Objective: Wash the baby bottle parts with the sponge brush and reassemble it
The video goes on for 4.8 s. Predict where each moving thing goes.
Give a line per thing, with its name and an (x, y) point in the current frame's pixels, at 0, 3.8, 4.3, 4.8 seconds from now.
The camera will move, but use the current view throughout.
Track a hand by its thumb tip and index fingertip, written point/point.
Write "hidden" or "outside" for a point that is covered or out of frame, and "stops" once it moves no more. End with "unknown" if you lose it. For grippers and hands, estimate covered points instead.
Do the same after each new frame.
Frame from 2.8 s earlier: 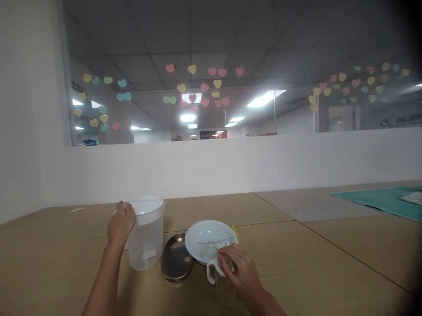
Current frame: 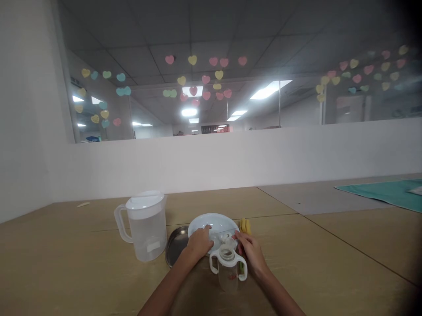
left hand: (210, 242)/(211, 227) (201, 209)/(206, 206) (213, 220)/(217, 220) (213, 234)/(218, 238)

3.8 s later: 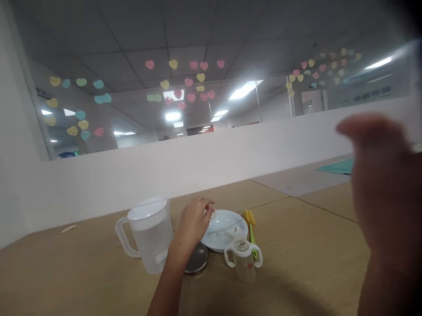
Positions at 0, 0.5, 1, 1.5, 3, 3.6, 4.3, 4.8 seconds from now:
bottle straw with white weight: hidden hidden hidden hidden (243, 219) (245, 217) (238, 219) (215, 206)
left hand: (210, 207)/(214, 203) (221, 216)/(224, 215) (222, 230)/(227, 233) (220, 232)/(225, 237) (215, 239)/(222, 238) (216, 238)/(219, 242) (233, 220)/(238, 218) (217, 202)/(217, 203)

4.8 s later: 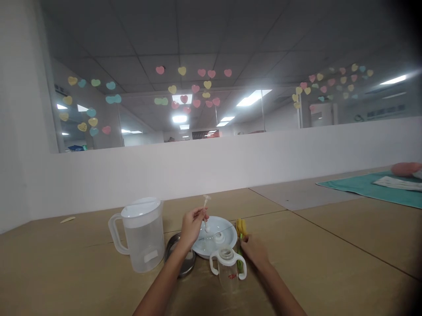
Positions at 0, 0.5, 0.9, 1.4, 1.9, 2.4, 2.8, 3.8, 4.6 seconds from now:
yellow sponge brush with green handle: (242, 230) (243, 224) (246, 201) (216, 210) (221, 207) (216, 210) (212, 220) (226, 210) (235, 225)
bottle straw with white weight: (205, 212) (201, 210) (201, 208) (201, 213) (203, 210) (201, 214) (201, 211) (197, 203) (206, 215)
left hand: (207, 207)/(208, 208) (203, 207)/(207, 206) (205, 207)/(207, 206) (204, 208)/(209, 209) (203, 214)/(206, 209) (198, 213)/(202, 210) (198, 208)/(202, 206) (196, 211)/(200, 204) (205, 215)/(205, 216)
right hand: (239, 237)/(243, 244) (246, 234)/(248, 243) (251, 225)/(250, 219) (240, 235)/(232, 222) (241, 231)/(234, 220) (238, 232)/(231, 222) (236, 236)/(227, 226) (244, 232)/(240, 224) (245, 244)/(242, 243)

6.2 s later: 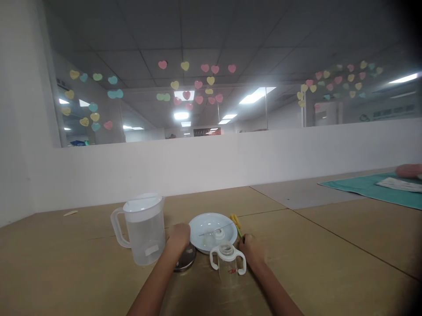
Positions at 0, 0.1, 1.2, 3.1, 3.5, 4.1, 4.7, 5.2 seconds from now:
yellow sponge brush with green handle: (235, 221) (237, 222) (222, 215) (224, 226) (220, 233) (218, 235) (223, 222) (223, 221)
clear silicone nipple: (208, 237) (208, 237) (204, 210) (185, 254) (185, 254) (185, 254) (185, 254) hidden
white screw collar ring: (220, 233) (220, 233) (220, 233) (220, 233) (220, 233) (211, 241) (200, 227) (183, 250)
left hand: (189, 234)/(190, 236) (197, 232)/(198, 234) (204, 212)/(201, 206) (182, 239)/(187, 236) unknown
right hand: (245, 239)/(243, 243) (247, 239)/(245, 243) (245, 229)/(239, 222) (243, 229)/(241, 231) (240, 229)/(239, 234) (242, 231)/(240, 237) (248, 228)/(245, 233) (248, 228)/(245, 233)

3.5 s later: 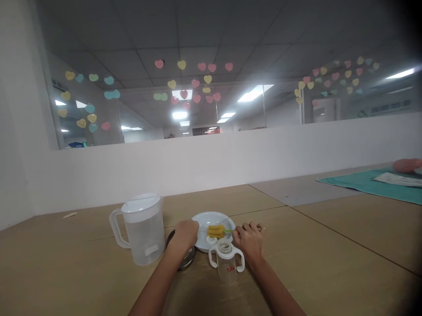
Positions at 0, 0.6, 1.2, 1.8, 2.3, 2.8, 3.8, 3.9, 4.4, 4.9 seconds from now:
yellow sponge brush with green handle: (219, 232) (217, 233) (222, 220) (222, 220) (223, 220) (218, 223) (221, 219) (222, 219) (224, 216) (224, 216)
white screw collar ring: (212, 240) (208, 239) (198, 226) (182, 249) (182, 254) stops
clear bottle cap: hidden hidden (206, 235) (206, 235) (206, 235) (206, 235) (211, 216) (211, 214) (180, 228) (181, 231)
right hand: (238, 227)/(238, 232) (240, 228)/(239, 235) (247, 226)/(244, 231) (247, 225)/(244, 231) (246, 226)/(243, 231) (240, 228)/(234, 224) (243, 225)/(237, 229) (245, 225)/(239, 227) (249, 226)/(245, 227) (249, 226)/(245, 227)

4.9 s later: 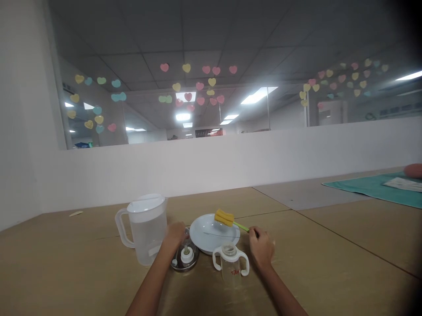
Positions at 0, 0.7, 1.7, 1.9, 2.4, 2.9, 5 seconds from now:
baby bottle with white handles: (231, 265) (231, 265) (193, 211) (191, 214) (197, 219) (225, 239) (193, 220)
yellow sponge brush with green handle: (228, 219) (228, 219) (219, 213) (215, 219) (221, 224) (241, 227) hidden
left hand: (187, 236)/(184, 231) (206, 225)/(204, 225) (205, 216)/(207, 201) (200, 217)/(209, 204) (202, 219)/(213, 209) (233, 232)/(222, 205) (198, 216)/(195, 199)
right hand: (252, 229)/(249, 231) (253, 229)/(249, 231) (246, 226)/(245, 225) (240, 228)/(240, 226) (251, 225)/(250, 229) (257, 234)/(256, 239) unknown

